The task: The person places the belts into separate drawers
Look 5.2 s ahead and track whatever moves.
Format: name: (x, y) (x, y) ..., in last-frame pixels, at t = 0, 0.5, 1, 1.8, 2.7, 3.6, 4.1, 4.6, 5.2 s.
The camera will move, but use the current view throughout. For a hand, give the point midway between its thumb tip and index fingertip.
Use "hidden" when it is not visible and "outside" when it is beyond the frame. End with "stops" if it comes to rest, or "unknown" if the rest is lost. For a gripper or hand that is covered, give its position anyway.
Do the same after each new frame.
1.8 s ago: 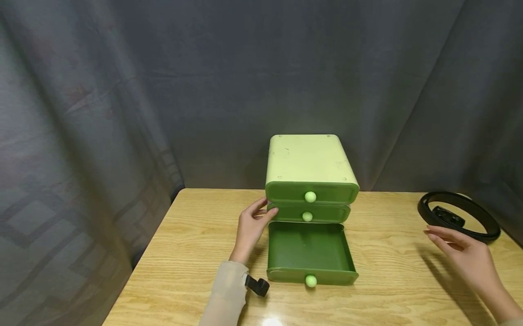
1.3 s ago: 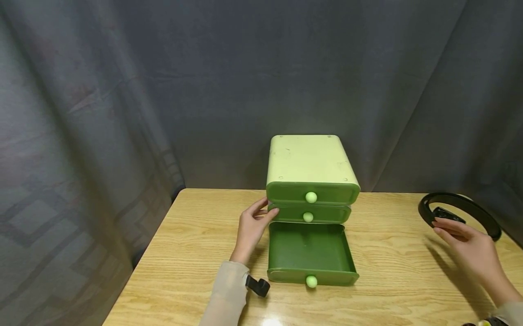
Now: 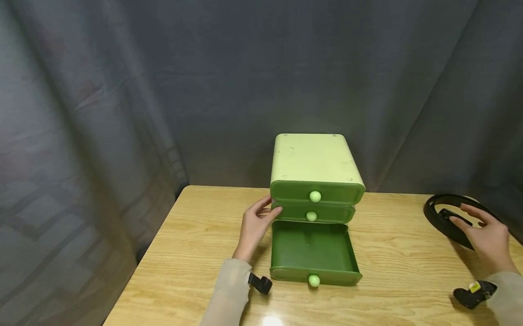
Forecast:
black coiled belt: (463, 220) (463, 220) (464, 220) (463, 220) (463, 215) (466, 218) (458, 224) (444, 227) (432, 235)
right hand: (467, 211) (468, 216) (461, 218) (460, 221) (472, 220) (486, 217) (474, 220) (457, 226) (446, 234)

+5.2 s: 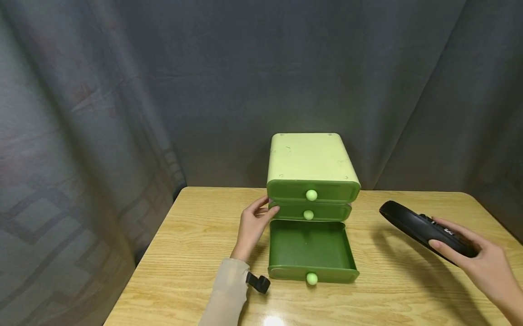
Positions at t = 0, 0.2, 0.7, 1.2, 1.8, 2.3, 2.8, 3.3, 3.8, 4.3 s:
black coiled belt: (427, 232) (424, 233) (412, 242) (399, 249) (385, 252) (371, 252) (359, 254) (344, 254) (333, 254) (327, 252)
right hand: (441, 230) (439, 234) (428, 244) (415, 251) (400, 256) (389, 258) (375, 259) (358, 263) (345, 263) (336, 261)

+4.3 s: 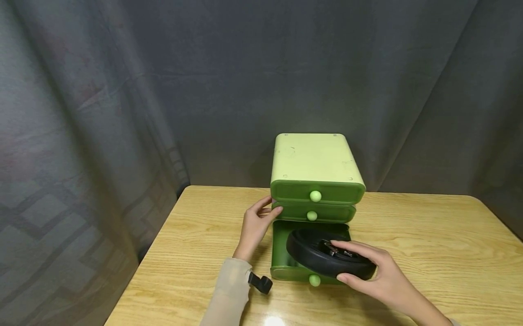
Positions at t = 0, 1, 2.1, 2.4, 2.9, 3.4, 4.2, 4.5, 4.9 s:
black coiled belt: (330, 254) (321, 248) (314, 244) stops
right hand: (339, 263) (328, 259) (320, 253) (319, 251) (317, 254) (318, 259) (317, 251) (317, 249) (322, 251)

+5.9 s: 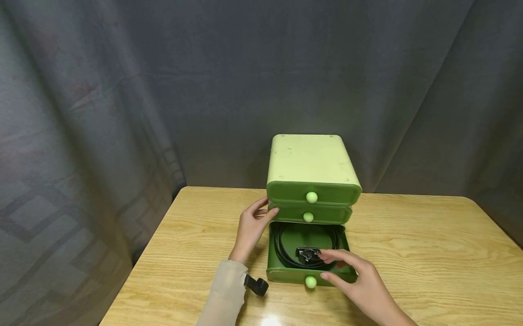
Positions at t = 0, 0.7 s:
right hand: (324, 265) (325, 282)

